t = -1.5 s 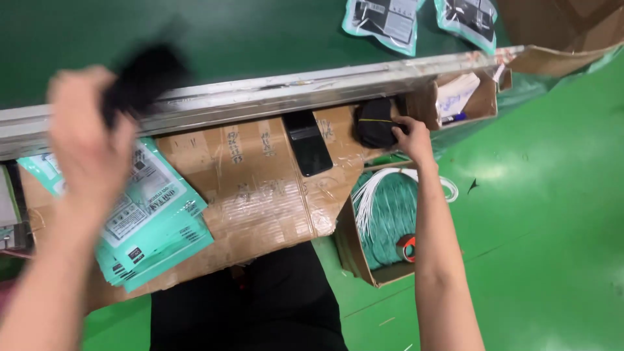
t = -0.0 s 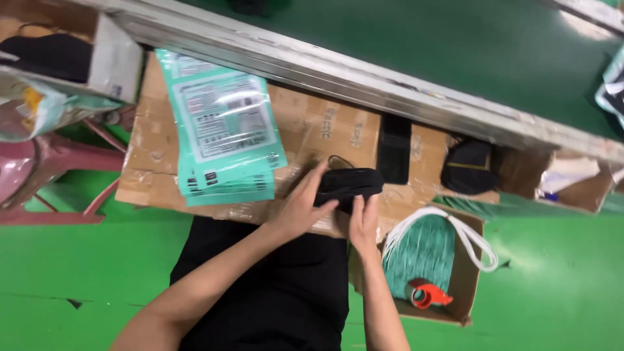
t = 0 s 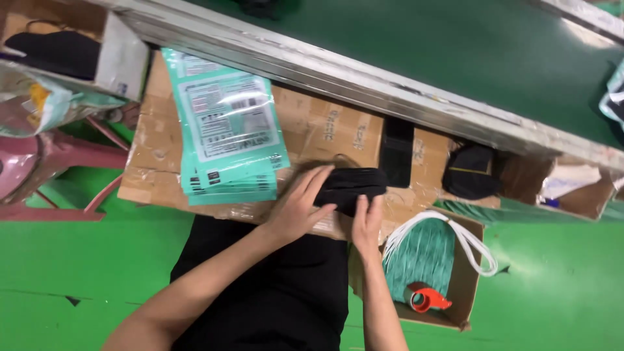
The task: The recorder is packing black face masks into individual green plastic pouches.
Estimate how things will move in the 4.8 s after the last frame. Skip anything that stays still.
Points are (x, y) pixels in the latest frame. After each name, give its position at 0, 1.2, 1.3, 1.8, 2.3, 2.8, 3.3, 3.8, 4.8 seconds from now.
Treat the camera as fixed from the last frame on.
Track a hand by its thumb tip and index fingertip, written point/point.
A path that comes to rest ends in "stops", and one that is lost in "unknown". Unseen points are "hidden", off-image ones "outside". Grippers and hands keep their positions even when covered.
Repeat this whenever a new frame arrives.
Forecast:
stack of black face masks: (351, 187) (287, 185) (295, 182) (305, 139) (280, 213) (294, 216) (294, 228) hidden hidden
green plastic pouch: (232, 122) (258, 116) (281, 116) (279, 125) (296, 206) (309, 206) (307, 212) (494, 82) outside
stack of black face masks: hidden outside outside outside outside outside outside outside (387, 182)
left hand: (327, 200)/(323, 166) (261, 189)/(257, 182) (250, 173)/(222, 148) (293, 189)/(291, 177) (295, 213)/(294, 179) (271, 183)/(272, 171) (289, 200)/(290, 192) outside (354, 169)/(376, 170)
right hand: (362, 197)/(368, 180) (301, 169)/(310, 159) (311, 170)/(317, 158) (310, 191)/(306, 187) (312, 219)/(320, 205) (364, 177)/(364, 175) (344, 193)/(345, 198) (452, 129)/(497, 119) (400, 199)/(419, 171)

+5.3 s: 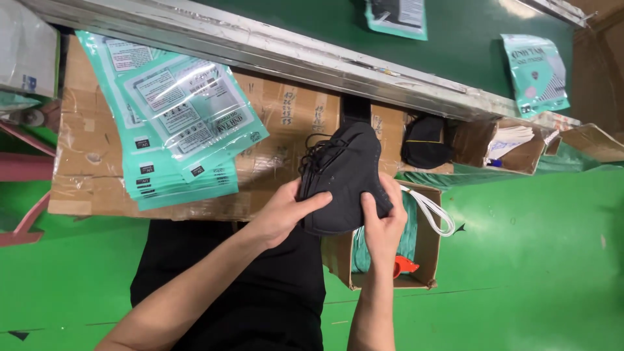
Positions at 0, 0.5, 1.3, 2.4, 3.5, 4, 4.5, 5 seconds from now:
stack of black face masks: (341, 178) (319, 182) (302, 183) (400, 193) (244, 192) (270, 189) (283, 130) (290, 169)
green plastic pouch: (195, 112) (195, 112) (195, 112) (195, 112) (203, 127) (241, 133) (256, 124) (296, 194)
left hand: (326, 196)/(332, 183) (304, 197)/(312, 188) (286, 195)/(291, 185) (229, 167)/(231, 157) (203, 169)/(206, 156) (213, 182)/(186, 153) (269, 186)/(269, 180) (310, 210)/(318, 182)
right hand: (366, 195)/(377, 177) (421, 197)/(417, 196) (383, 188)/(387, 184) (374, 183)/(376, 178) (256, 173)/(262, 166) (286, 172)/(292, 164) (286, 188)/(286, 187) (321, 208)/(334, 197)

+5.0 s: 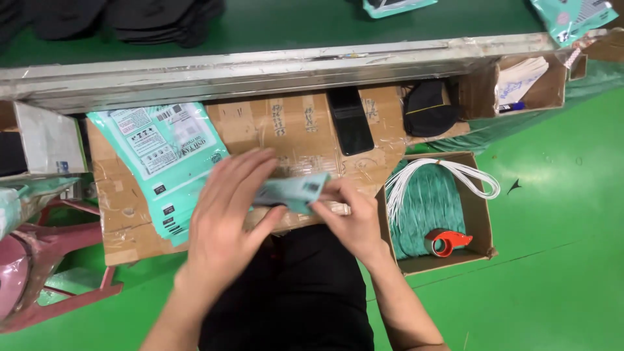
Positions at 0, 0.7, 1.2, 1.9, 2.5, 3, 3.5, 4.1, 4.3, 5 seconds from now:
stack of black face masks: (271, 169) (290, 226) (285, 221) hidden hidden hidden hidden hidden hidden hidden
green plastic pouch: (288, 190) (299, 216) (297, 208) outside (374, 7) stops
stack of black face masks: hidden (105, 12) (105, 12) (105, 12) (310, 164) (318, 183) (319, 168) (225, 172) (240, 180) (257, 172)
green plastic pouch: (166, 146) (166, 146) (166, 146) (166, 146) (166, 146) (166, 146) (166, 146) (129, 162) (153, 165) (204, 144)
left hand: (282, 200)/(279, 173) (254, 191)/(257, 185) (277, 193)/(277, 190) (95, 35)/outside (301, 182)/(309, 171) (316, 209)/(277, 150) (297, 200)/(277, 164) (166, 178)/(163, 177) (174, 192)/(172, 189) (225, 199)/(220, 186)
right hand: (316, 197)/(326, 183) (344, 175)/(347, 174) (316, 189)/(319, 185) (388, 49)/(417, 25) (319, 177)/(320, 140) (313, 198)/(332, 150) (326, 183)/(325, 166) (219, 165)/(216, 150) (237, 177)/(236, 172) (253, 183)/(261, 160)

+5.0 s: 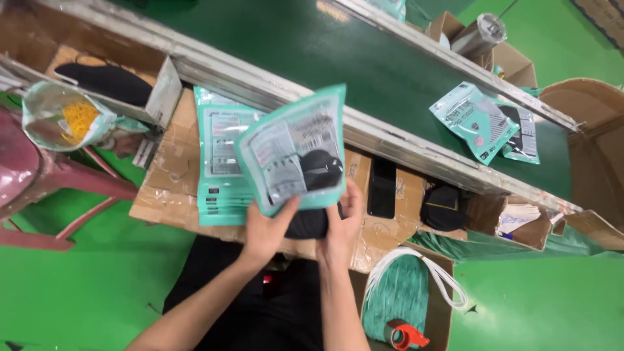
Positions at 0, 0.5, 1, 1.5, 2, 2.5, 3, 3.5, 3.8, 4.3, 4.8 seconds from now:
stack of black face masks: (314, 193) (320, 166) (313, 215) (314, 246) (313, 243) (436, 188) hidden hidden hidden hidden hidden
green plastic pouch: (294, 151) (308, 166) (320, 211) (324, 234) (326, 230) (450, 188) (471, 154) stops
stack of black face masks: hidden hidden (319, 26) (319, 26) (319, 26) (319, 26) (296, 32) (371, 203) (350, 225) (348, 221) (296, 213)
green plastic pouch: (224, 137) (224, 137) (224, 137) (224, 137) (224, 137) (224, 137) (224, 137) (224, 137) (224, 137) (224, 137) (239, 153)
left hand: (297, 199)/(293, 188) (330, 263)/(333, 261) (298, 210)/(297, 198) (291, 215)/(294, 205) (309, 215)/(308, 203) (213, 50)/(212, 22) (259, 54)/(277, 39) (340, 227)/(343, 164) (333, 252)/(328, 188) (335, 240)/(331, 198) (241, 198)/(243, 194)
right hand: (324, 198)/(337, 184) (335, 211)/(334, 201) (365, 220)/(382, 205) (375, 226)/(378, 231) (342, 221)/(344, 215) (477, 189)/(480, 195) (396, 175)/(412, 158) (353, 214)/(381, 188) (339, 236)/(379, 205) (355, 238)/(364, 223) (321, 208)/(322, 197)

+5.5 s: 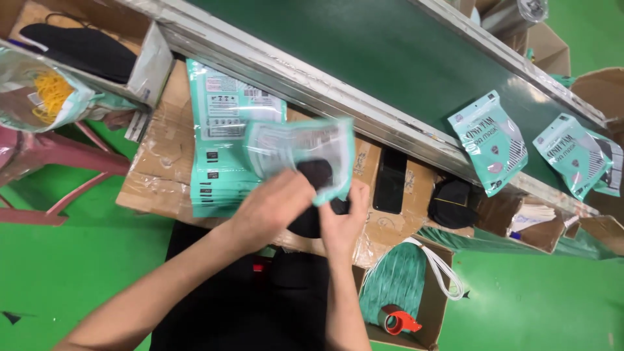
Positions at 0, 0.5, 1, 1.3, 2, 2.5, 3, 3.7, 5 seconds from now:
stack of black face masks: (314, 200) (337, 189) (352, 150) (347, 214) (341, 238) (334, 241) hidden hidden hidden
green plastic pouch: (299, 158) (309, 150) (330, 148) (352, 213) (338, 231) (333, 233) (514, 128) (517, 137) (517, 137)
stack of black face masks: hidden hidden (303, 18) (303, 18) (303, 18) (303, 18) (303, 18) outside (358, 204)
left hand: (299, 195)/(302, 186) (314, 200)/(313, 186) (335, 237)/(341, 238) (357, 217)/(370, 186) (325, 198)/(327, 194) (339, 213)/(341, 207) (228, 19)/outside outside (363, 74)/(369, 69)
right hand: (317, 192)/(332, 186) (345, 193)/(373, 180) (358, 203)/(353, 195) (367, 230)/(382, 226) (396, 216)/(397, 216) (370, 221)/(370, 220) (492, 170)/(533, 168) (368, 209)/(371, 198) (365, 219)/(372, 211)

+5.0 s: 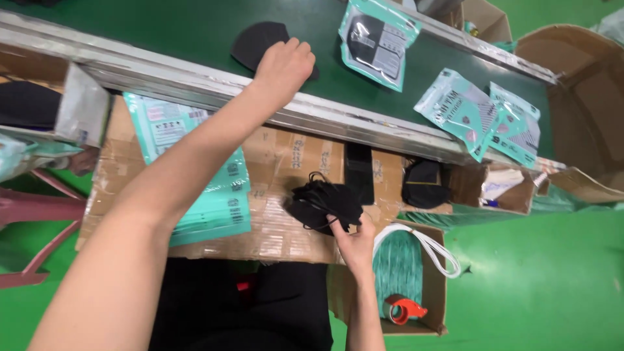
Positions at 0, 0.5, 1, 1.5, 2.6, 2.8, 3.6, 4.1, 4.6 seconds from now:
stack of black face masks: (325, 205) (337, 215) (323, 227) (327, 210) (288, 214) (285, 213) (312, 212) (284, 246) (279, 259)
green plastic pouch: (175, 132) (175, 132) (175, 132) (175, 132) (275, 159) (278, 163) (307, 198) (292, 236) (290, 251)
left hand: (301, 77)/(303, 71) (318, 234)/(316, 173) (316, 248)/(303, 192) (237, 199)/(241, 189) (268, 222)/(265, 213) (266, 209)/(251, 182) (311, 241)/(317, 219) (271, 214)/(272, 203) (282, 230)/(283, 226)
right hand: (332, 219)/(336, 210) (334, 227)/(370, 197) (309, 239)/(351, 198) (338, 219)/(345, 206) (293, 207)/(300, 198) (296, 208)/(307, 194) (328, 226)/(340, 215) (347, 224)/(350, 221) (323, 235)/(327, 239)

